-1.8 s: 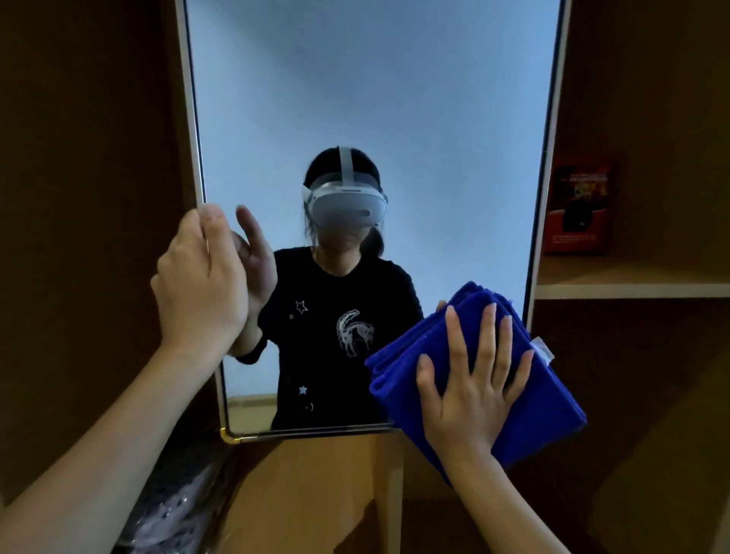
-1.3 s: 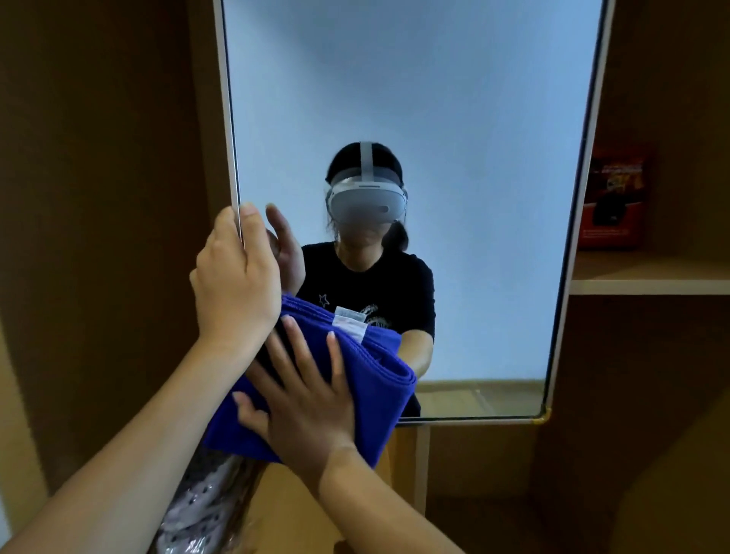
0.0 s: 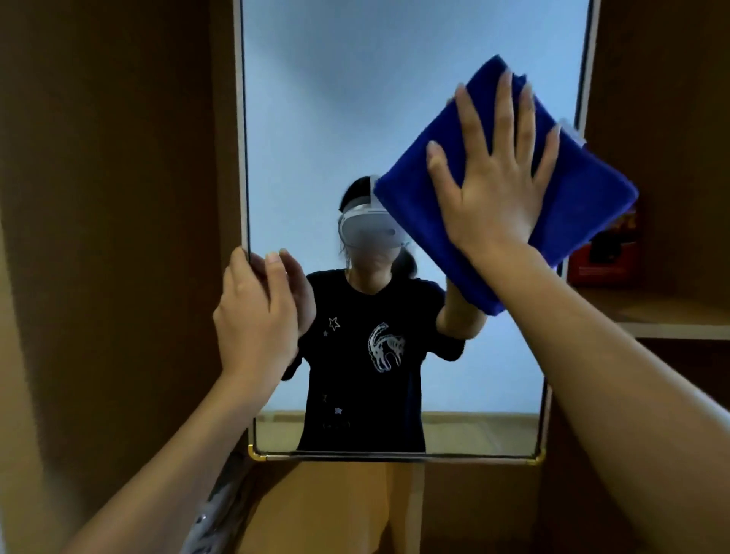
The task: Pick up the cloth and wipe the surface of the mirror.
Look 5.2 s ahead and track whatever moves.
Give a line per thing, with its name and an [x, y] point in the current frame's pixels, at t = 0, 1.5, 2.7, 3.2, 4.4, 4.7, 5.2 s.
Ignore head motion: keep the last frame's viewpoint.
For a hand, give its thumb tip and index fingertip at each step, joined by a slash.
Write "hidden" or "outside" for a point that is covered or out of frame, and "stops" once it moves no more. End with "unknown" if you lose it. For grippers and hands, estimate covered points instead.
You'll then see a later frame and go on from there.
blue cleaning cloth: [502, 185] [332, 428] [469, 422] [416, 354] outside outside outside
left hand: [271, 251]/[260, 253] [227, 239]/[266, 279] [432, 401]/[420, 384] [440, 339]/[420, 334] outside outside outside
right hand: [438, 144]/[468, 88] [270, 438]/[259, 382] [404, 428]/[437, 356] [408, 352]/[469, 271] outside outside outside

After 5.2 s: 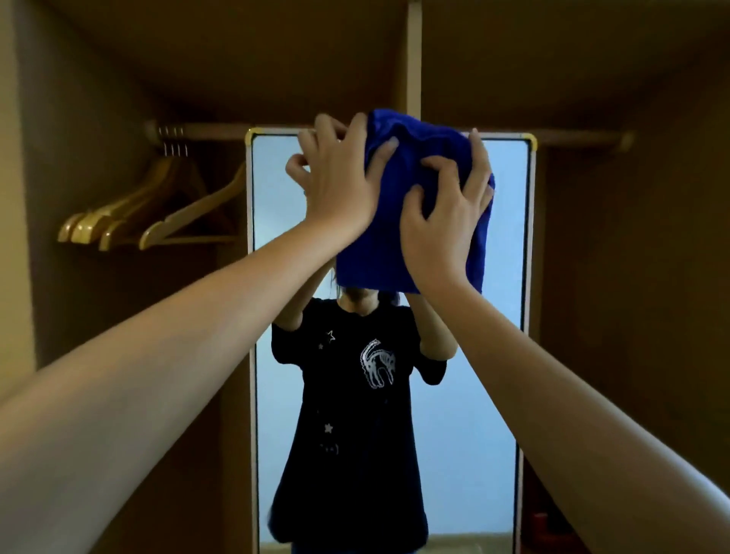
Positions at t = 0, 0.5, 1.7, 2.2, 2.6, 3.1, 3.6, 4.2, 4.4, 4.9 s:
blue cleaning cloth: [414, 206] [453, 202] [430, 326] [377, 206] [328, 331] [319, 211] [319, 418] [318, 447] [351, 432] [454, 421]
left hand: [389, 133]/[366, 128] [356, 129]/[329, 125] [267, 222]/[250, 200] [251, 221]/[253, 209] [223, 218]/[266, 225] [213, 209]/[262, 224] [213, 219]/[260, 255] [262, 257]/[262, 271] [269, 280]/[257, 284] [275, 315]/[260, 313]
right hand: [415, 186]/[417, 169] [405, 181]/[438, 127] [376, 322]/[393, 268] [327, 194]/[350, 142] [269, 334]/[276, 278] [262, 202]/[284, 147] [269, 433]/[269, 376] [271, 464]/[269, 409] [300, 444]/[300, 389] [412, 403]/[441, 357]

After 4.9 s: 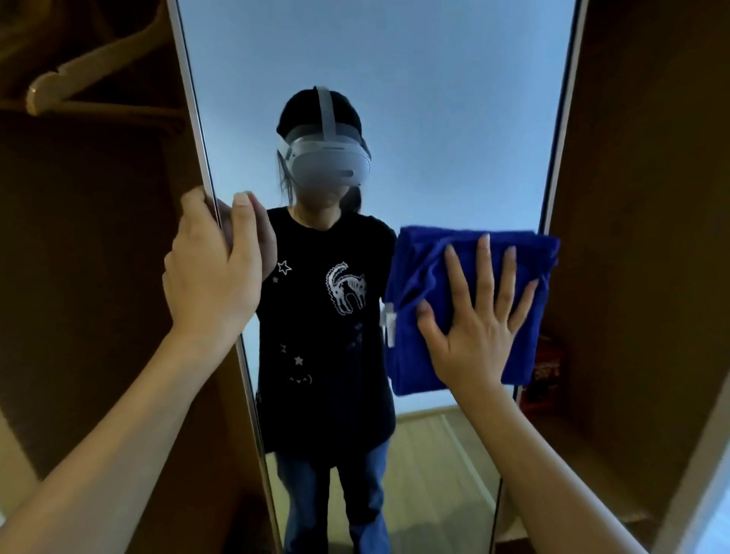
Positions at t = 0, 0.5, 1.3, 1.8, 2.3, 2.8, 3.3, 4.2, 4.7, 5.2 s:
blue cleaning cloth: [468, 311] [503, 222] [495, 309] [467, 475] [464, 418] [381, 424] [328, 506] outside outside outside
left hand: [242, 194]/[223, 198] [259, 298]/[251, 299] [257, 350]/[252, 347] [272, 406]/[263, 412] [271, 412]/[268, 422] [263, 417]/[270, 416] [244, 417]/[269, 403] unknown
right hand: [419, 296]/[454, 242] [462, 193]/[491, 140] [447, 292]/[476, 247] [423, 486]/[435, 442] [414, 422]/[438, 380] [324, 430]/[348, 385] [287, 533]/[288, 487] unknown

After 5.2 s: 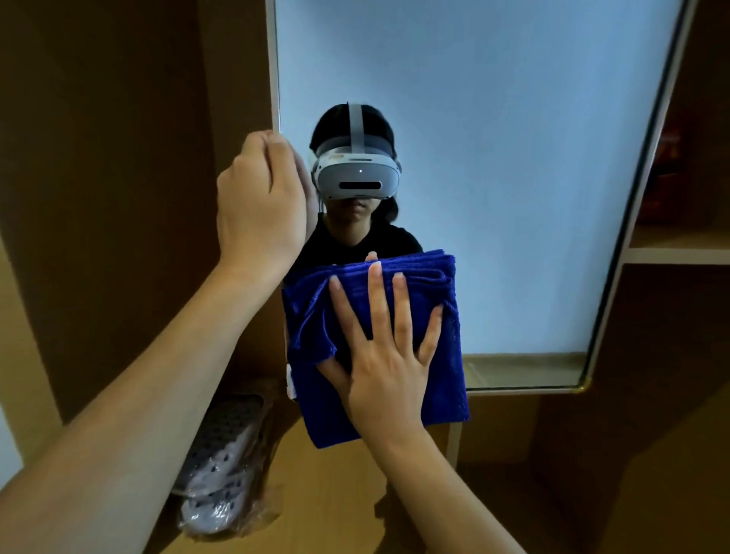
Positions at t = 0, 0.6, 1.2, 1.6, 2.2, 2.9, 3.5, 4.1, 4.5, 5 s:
blue cleaning cloth: [376, 348] [559, 355] [555, 328] [585, 141] [486, 341] [484, 376] [489, 376] [439, 391] [373, 386] [393, 392]
left hand: [273, 130]/[295, 151] [268, 136]/[287, 151] [270, 137]/[292, 160] [268, 133]/[290, 163] [268, 129]/[288, 161] [449, 417]/[441, 447] [444, 381]/[439, 400] [288, 382]/[286, 353] [280, 381]/[295, 360] [292, 369]/[297, 356]
right hand: [319, 340]/[345, 277] [504, 333]/[545, 281] [506, 301]/[548, 250] [543, 98]/[601, 33] [437, 314]/[484, 264] [512, 359]/[576, 401] [500, 364]/[522, 369] [462, 378]/[509, 396] [396, 377]/[424, 403] [407, 371]/[419, 376]

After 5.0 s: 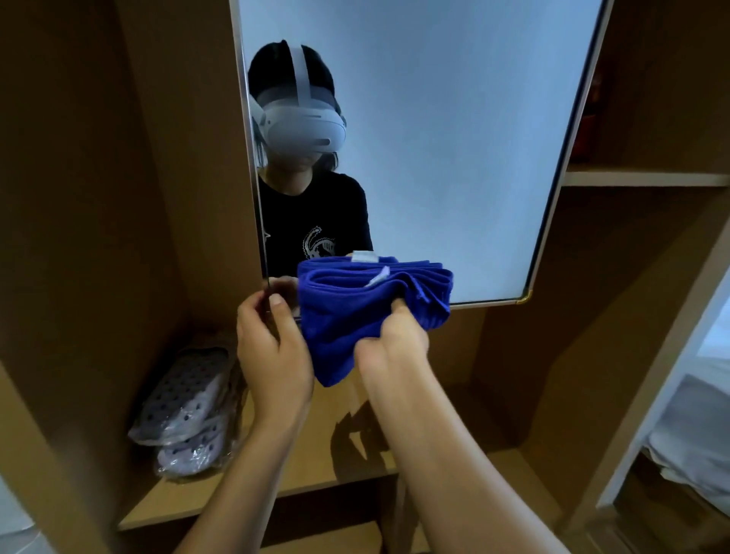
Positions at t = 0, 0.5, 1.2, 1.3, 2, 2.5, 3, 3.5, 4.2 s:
blue cleaning cloth: [367, 313] [379, 314] [385, 323] [385, 324] [478, 328] [433, 330] [403, 339] [321, 358] [131, 197]
left hand: [271, 296]/[273, 287] [280, 284]/[285, 278] [267, 291]/[276, 277] [266, 290]/[269, 274] [266, 291]/[266, 275] [266, 295]/[268, 280] [268, 295]/[268, 279] [290, 327]/[258, 303] [156, 141]/[100, 110]
right hand: [380, 292]/[389, 298] [394, 293]/[398, 297] [405, 296]/[412, 299] [406, 296]/[411, 300] [498, 326]/[509, 326] [455, 299]/[448, 308] [419, 302]/[431, 306] [325, 314]/[348, 305] [513, 137]/[523, 105]

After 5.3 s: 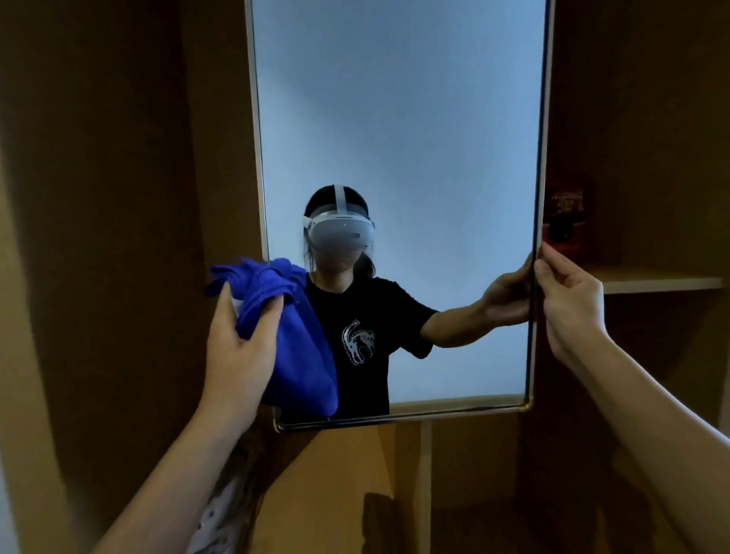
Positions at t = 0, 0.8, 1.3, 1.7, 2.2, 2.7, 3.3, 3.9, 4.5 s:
blue cleaning cloth: [279, 339] [288, 398] [305, 400] [315, 392] [306, 280] [313, 309] [305, 198] [301, 83] outside
left hand: [279, 290]/[271, 267] [329, 389]/[295, 342] [320, 357]/[282, 304] [329, 329]/[271, 289] [312, 194]/[267, 158] [316, 227]/[277, 192] [293, 95]/[254, 62] outside outside
right hand: [537, 263]/[540, 242] [539, 260]/[541, 241] [539, 261]/[542, 242] [538, 262]/[540, 241] [539, 260]/[543, 241] [540, 262]/[543, 241] [539, 256]/[542, 231] [548, 100]/[529, 113] outside/[539, 0]

